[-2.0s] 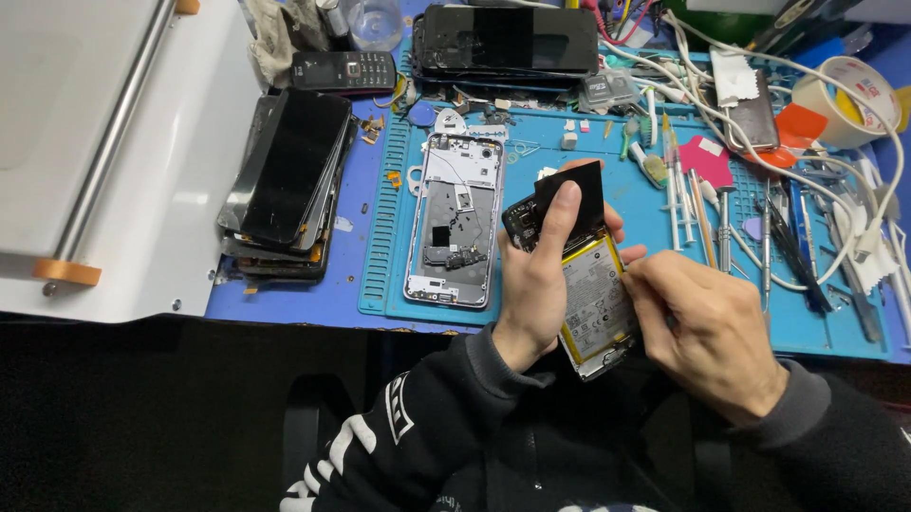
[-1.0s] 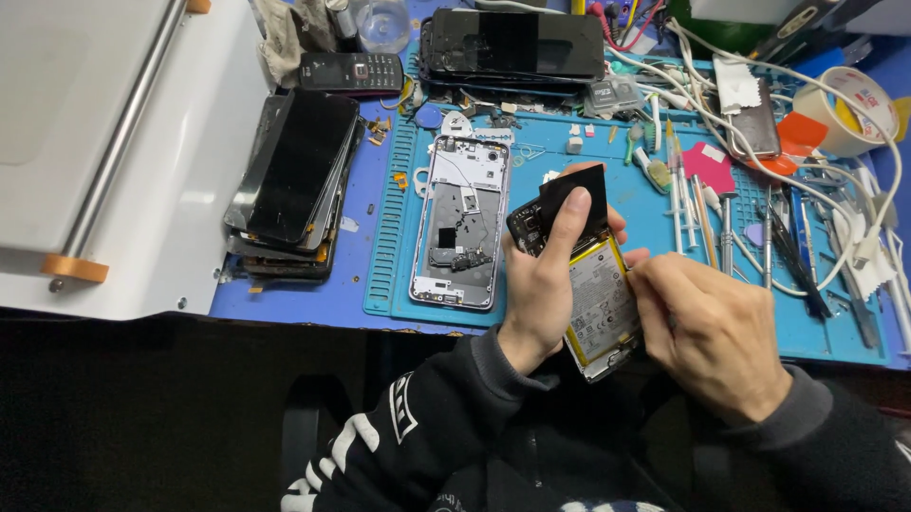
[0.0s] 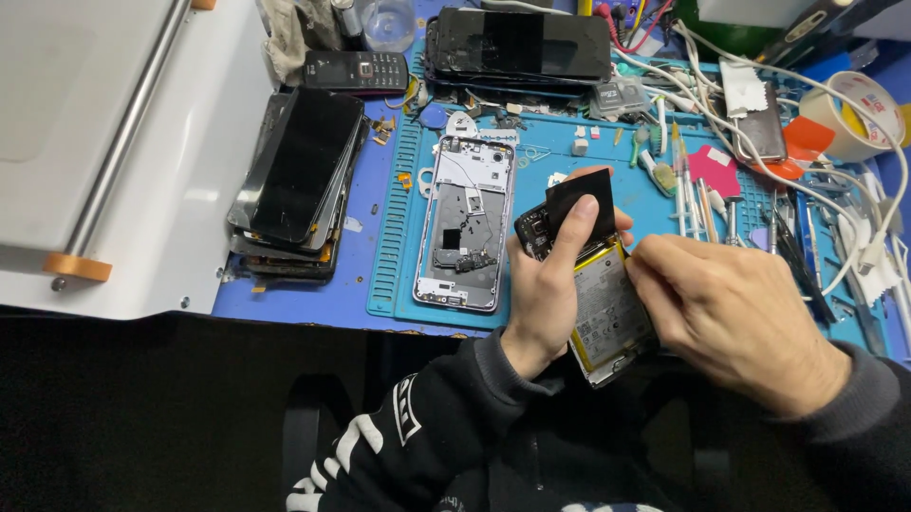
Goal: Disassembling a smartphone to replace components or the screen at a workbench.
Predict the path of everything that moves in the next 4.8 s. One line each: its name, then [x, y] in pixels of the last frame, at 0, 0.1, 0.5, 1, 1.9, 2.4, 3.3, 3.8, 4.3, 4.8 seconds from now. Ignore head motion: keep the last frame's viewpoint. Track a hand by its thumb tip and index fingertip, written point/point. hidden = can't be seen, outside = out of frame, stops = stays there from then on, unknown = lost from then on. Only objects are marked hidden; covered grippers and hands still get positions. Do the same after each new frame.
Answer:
opened smartphone with yellow-edged battery: [589, 289] [591, 288] [590, 286] [592, 287] [587, 289] [589, 285] [576, 276] [580, 274] [583, 272] [590, 280]
left hand: [585, 202]/[607, 180] [588, 204]/[609, 177] [587, 203]/[605, 170] [589, 205]/[612, 172] [587, 203]/[607, 185] [586, 197]/[603, 167] [537, 189]/[590, 170] [484, 196]/[587, 171] [516, 186]/[595, 167] [532, 186]/[605, 180]
right hand: [635, 274]/[640, 267] [636, 278]/[644, 274] [631, 267]/[635, 256] [635, 265]/[643, 257] [640, 302]/[651, 297] [638, 316]/[655, 316] [625, 279]/[627, 269] [638, 304]/[652, 297] [635, 297]/[642, 293] [635, 290]/[647, 283]

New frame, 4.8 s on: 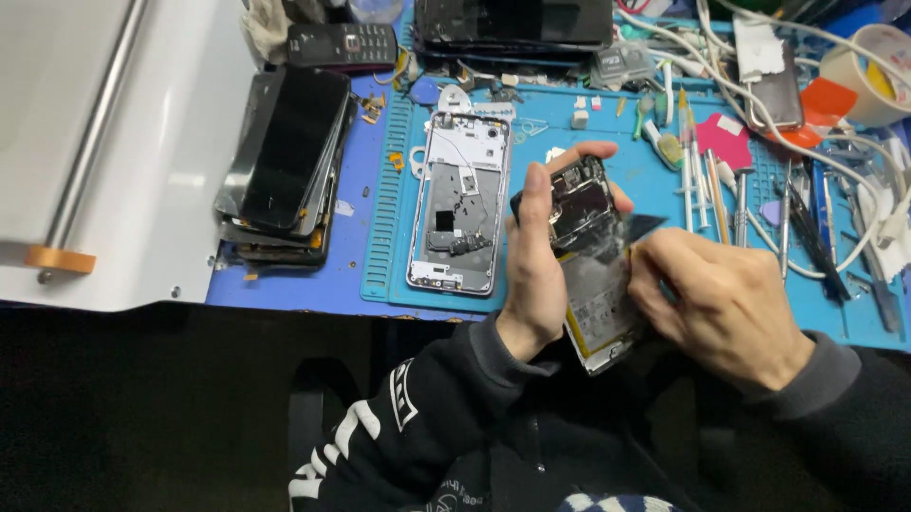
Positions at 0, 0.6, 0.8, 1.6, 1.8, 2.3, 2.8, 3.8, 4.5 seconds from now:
left hand: [525, 166]/[604, 157] [522, 167]/[601, 147] [533, 164]/[601, 148] [545, 166]/[606, 154] [541, 167]/[600, 148] [515, 169]/[589, 149] [523, 174]/[594, 167] [514, 181]/[583, 169] [527, 183]/[582, 170]
right hand: [636, 273]/[648, 266] [643, 289]/[650, 276] [637, 279]/[636, 265] [636, 252]/[633, 236] [640, 248]/[633, 227] [641, 295]/[644, 284] [648, 304]/[649, 296] [634, 287]/[638, 284] [635, 290]/[639, 285]

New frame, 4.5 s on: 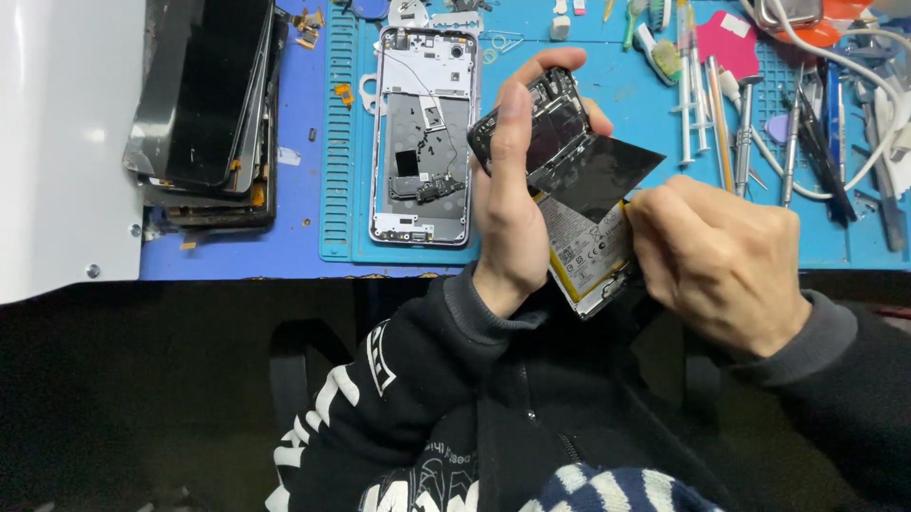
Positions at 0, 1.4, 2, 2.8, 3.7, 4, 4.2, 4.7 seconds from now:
opened smartphone with yellow-edged battery: [567, 192] [564, 198] [563, 200] [561, 193] [580, 198] [569, 199] [571, 193] [589, 174]
left hand: [501, 97]/[571, 75] [485, 102]/[574, 77] [520, 112]/[577, 90] [502, 93]/[578, 83] [499, 91]/[595, 74] [476, 89]/[578, 57] [484, 82]/[582, 65] [490, 84]/[563, 24]
right hand: [634, 222]/[638, 217] [644, 251]/[656, 237] [645, 247]/[648, 235] [632, 193]/[623, 176] [645, 216]/[629, 162] [639, 244]/[643, 224] [641, 249]/[651, 237] [650, 200]/[668, 194]

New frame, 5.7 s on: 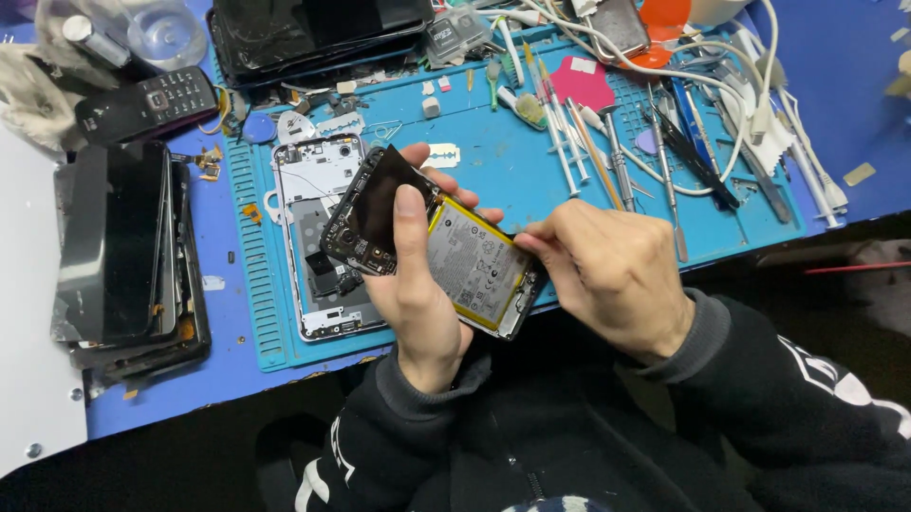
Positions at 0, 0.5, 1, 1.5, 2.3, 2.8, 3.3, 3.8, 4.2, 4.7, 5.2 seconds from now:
small dark pry pick: [512, 236] [523, 184] [532, 196] stops
long metal spudger: [666, 171] [666, 171] [666, 171] [748, 184] [654, 251] [655, 245] [656, 219] [656, 216] [652, 214] [653, 209] [651, 203]
left hand: [408, 194]/[422, 151] [384, 199]/[413, 151] [377, 201]/[413, 151] [369, 204]/[413, 154] [353, 217]/[413, 166] [355, 218]/[420, 168] [363, 215]/[428, 168] [379, 221]/[428, 172] [388, 231]/[434, 175] [391, 236]/[439, 183] [397, 242]/[444, 177]
right hand: [525, 240]/[542, 239] [541, 201]/[533, 173] [658, 176]/[692, 177] [748, 179]/[736, 171] [556, 239]/[598, 218] [549, 235]/[591, 217] [554, 229]/[585, 211] [554, 229]/[588, 222] [560, 229]/[590, 213] [569, 228]/[597, 211] [569, 234]/[595, 215]

